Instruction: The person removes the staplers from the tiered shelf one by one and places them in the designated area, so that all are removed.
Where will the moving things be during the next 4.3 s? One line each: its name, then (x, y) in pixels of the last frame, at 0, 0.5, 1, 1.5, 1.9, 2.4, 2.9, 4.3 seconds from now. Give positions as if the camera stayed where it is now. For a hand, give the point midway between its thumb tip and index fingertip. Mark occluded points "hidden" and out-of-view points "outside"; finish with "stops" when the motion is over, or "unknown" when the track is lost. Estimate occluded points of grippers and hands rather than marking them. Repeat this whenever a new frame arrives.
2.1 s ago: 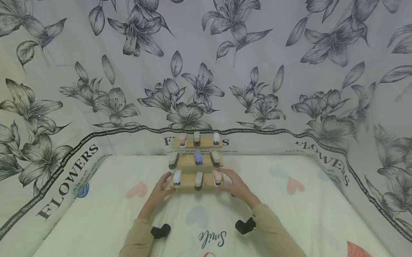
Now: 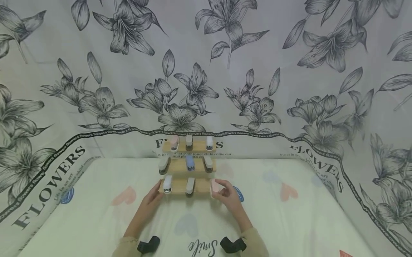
pink stapler: (216, 187) (222, 186) (226, 189) stops
right hand: (210, 188) (216, 185) (221, 187) (223, 188) (222, 190) (222, 191) (222, 193) (223, 189)

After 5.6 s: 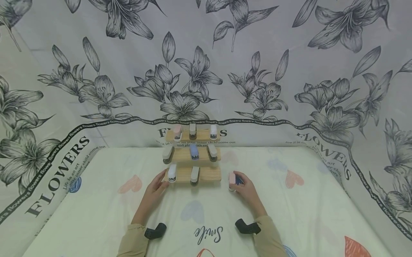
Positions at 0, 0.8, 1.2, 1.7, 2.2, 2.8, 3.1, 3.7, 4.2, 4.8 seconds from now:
gray stapler: (194, 175) (194, 175) (194, 175) (194, 175) (194, 175) (195, 174) (197, 175) (199, 177) (198, 179) (202, 180)
right hand: (227, 179) (228, 172) (217, 176) (203, 177) (193, 171) (191, 173) (193, 173) (195, 176) (195, 180) (199, 180)

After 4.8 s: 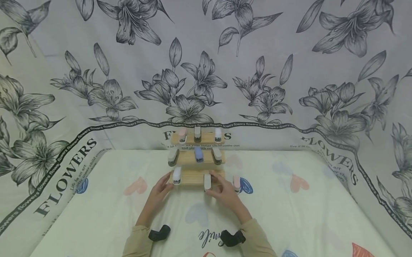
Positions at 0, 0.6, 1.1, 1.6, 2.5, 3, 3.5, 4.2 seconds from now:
gray stapler: (207, 182) (222, 179) (227, 179) (235, 180) (245, 180) (248, 182) (250, 183) (251, 184)
right hand: (204, 182) (218, 177) (223, 179) (231, 177) (241, 177) (244, 179) (246, 181) (247, 183)

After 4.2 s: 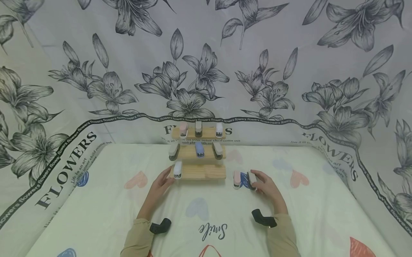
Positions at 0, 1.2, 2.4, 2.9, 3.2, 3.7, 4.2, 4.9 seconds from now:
white stapler: (178, 169) (178, 169) (178, 169) (178, 169) (178, 169) (178, 169) (181, 173) (191, 176)
right hand: (248, 178) (250, 169) (190, 173) (179, 167) (175, 167) (173, 167) (175, 170) (185, 176)

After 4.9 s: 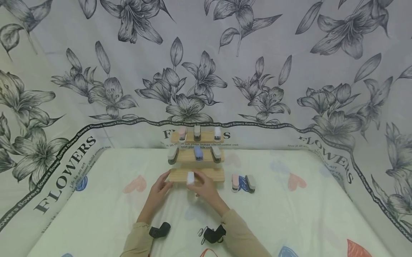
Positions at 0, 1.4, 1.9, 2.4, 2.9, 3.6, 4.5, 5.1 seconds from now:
white stapler: (191, 179) (208, 185) (217, 180) (228, 178) (240, 177) (256, 175) (265, 181) (264, 181)
right hand: (184, 179) (203, 184) (211, 179) (223, 177) (236, 175) (253, 173) (262, 178) (262, 180)

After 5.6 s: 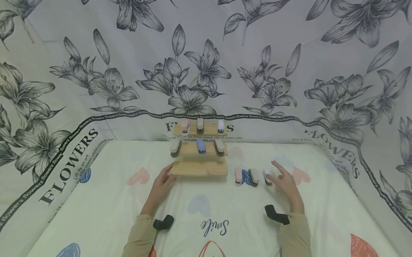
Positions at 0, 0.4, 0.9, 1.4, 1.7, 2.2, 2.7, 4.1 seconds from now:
gray stapler: (219, 147) (219, 147) (219, 147) (219, 147) (220, 148) (219, 148) (222, 151) (237, 197)
right hand: (266, 168) (248, 159) (224, 148) (218, 146) (216, 145) (214, 146) (218, 150) (234, 198)

